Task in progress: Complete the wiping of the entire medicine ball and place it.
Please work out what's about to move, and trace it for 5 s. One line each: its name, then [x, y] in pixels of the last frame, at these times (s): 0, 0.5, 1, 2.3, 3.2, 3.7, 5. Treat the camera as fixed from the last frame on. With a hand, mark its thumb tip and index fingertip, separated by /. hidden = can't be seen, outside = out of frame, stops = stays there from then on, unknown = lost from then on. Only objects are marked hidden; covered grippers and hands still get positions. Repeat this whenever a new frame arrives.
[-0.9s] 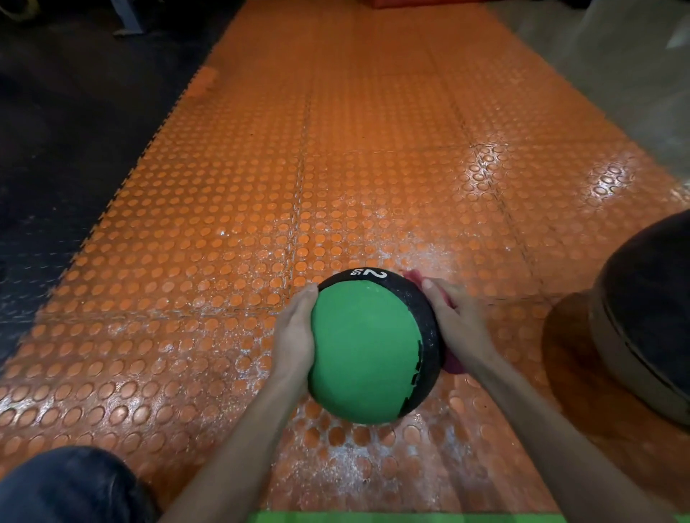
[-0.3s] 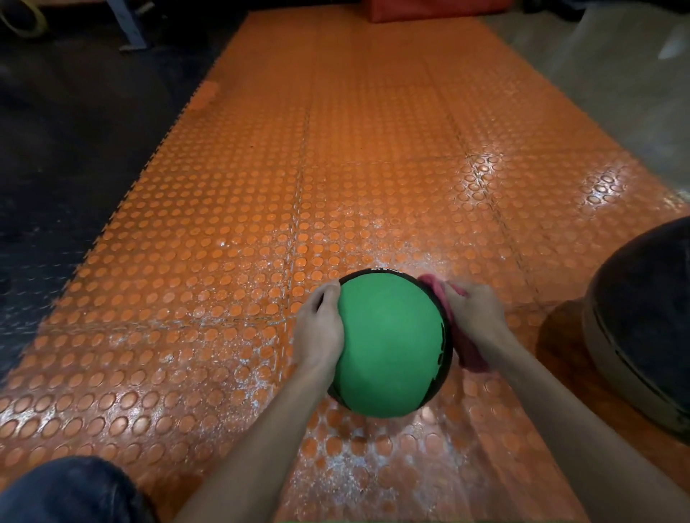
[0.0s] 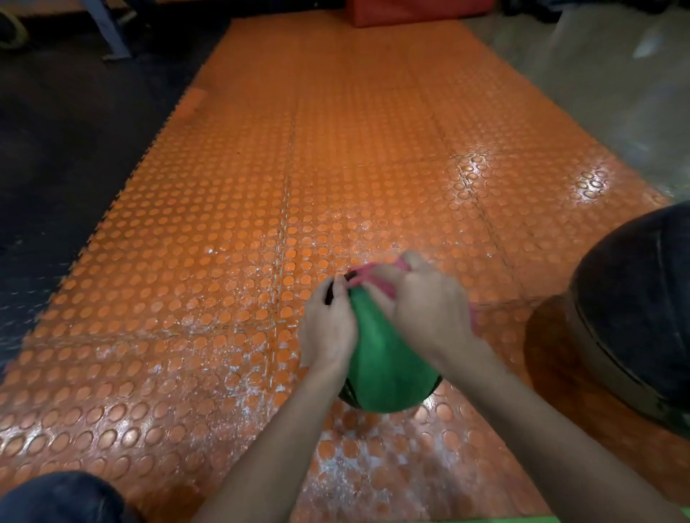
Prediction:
green and black medicine ball: [386, 343] [376, 341] [388, 335] [372, 333] [391, 330] [388, 325] [380, 341]
pink cleaning cloth: [394, 280] [428, 311] [444, 306] [379, 292] [446, 300] [458, 337] [496, 344]
left hand: [336, 274]/[337, 270] [329, 279]/[330, 273] [342, 277]/[339, 271] [315, 286]/[328, 275] [384, 270]/[377, 250] [391, 262]/[386, 245] [379, 289]/[388, 265]
right hand: [363, 274]/[364, 270] [419, 293]/[420, 282] [429, 291]/[426, 277] [362, 296]/[360, 294] [416, 258]/[411, 265] [440, 292]/[432, 294] [475, 321]/[489, 296]

